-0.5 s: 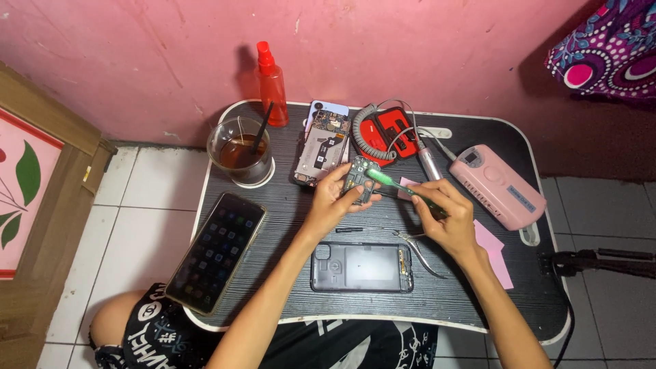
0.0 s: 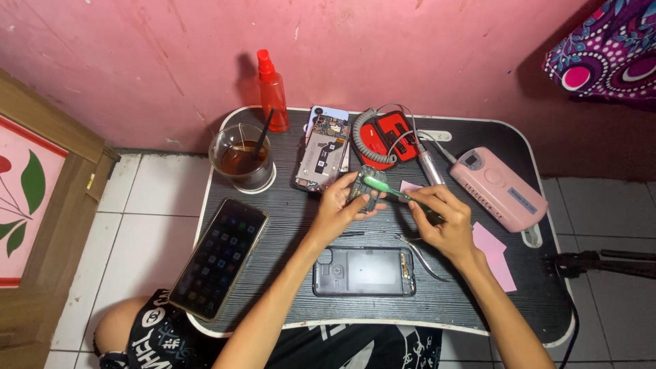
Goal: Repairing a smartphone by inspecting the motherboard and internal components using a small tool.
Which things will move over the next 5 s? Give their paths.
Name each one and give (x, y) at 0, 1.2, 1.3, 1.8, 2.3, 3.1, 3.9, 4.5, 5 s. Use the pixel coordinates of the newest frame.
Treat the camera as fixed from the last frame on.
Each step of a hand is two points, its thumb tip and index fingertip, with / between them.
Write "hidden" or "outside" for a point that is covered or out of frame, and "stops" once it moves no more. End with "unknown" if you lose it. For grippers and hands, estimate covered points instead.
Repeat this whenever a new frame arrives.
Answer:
green toothbrush: (403, 197) (398, 201) (399, 199) (408, 194) (400, 199) (396, 206) stops
left hand: (372, 199)/(371, 175) (373, 197)/(372, 173) (371, 196)/(370, 172) (369, 194)/(365, 170) (372, 198)/(371, 171) (372, 203)/(370, 168) (357, 184)/(369, 176) (354, 188)/(359, 184) (355, 183)/(359, 189)
right hand: (411, 200)/(404, 195) (402, 202)/(396, 197) (405, 202)/(398, 196) (416, 196)/(409, 190) (406, 201)/(400, 197) (398, 209)/(392, 204) (401, 210)/(395, 206) (400, 212)/(393, 207) (399, 215)/(394, 204)

